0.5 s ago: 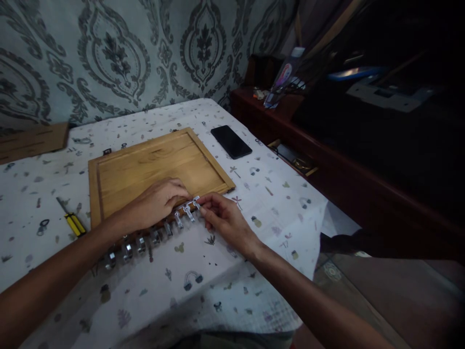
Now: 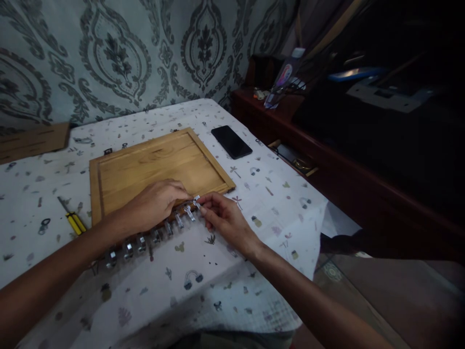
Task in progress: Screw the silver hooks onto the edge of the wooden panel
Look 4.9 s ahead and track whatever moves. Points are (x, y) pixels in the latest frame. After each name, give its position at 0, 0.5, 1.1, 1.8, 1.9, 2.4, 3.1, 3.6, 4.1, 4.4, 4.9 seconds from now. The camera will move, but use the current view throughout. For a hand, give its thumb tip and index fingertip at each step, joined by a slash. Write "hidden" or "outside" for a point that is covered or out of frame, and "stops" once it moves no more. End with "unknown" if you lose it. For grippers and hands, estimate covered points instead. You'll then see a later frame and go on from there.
left hand: (181, 198)/(191, 210) (174, 198)/(188, 211) (173, 201)/(185, 213) (178, 200)/(188, 213) (183, 201)/(190, 213) (183, 209)/(191, 213) (180, 210)/(192, 212) (183, 207)/(189, 212) (185, 203)/(191, 211) (187, 204)/(189, 212) (183, 205)/(191, 212)
right hand: (198, 209)/(197, 206) (198, 209)/(196, 204) (198, 209)/(197, 205) (204, 213)/(200, 212) (204, 213)/(200, 215) (203, 214)/(200, 212) stops

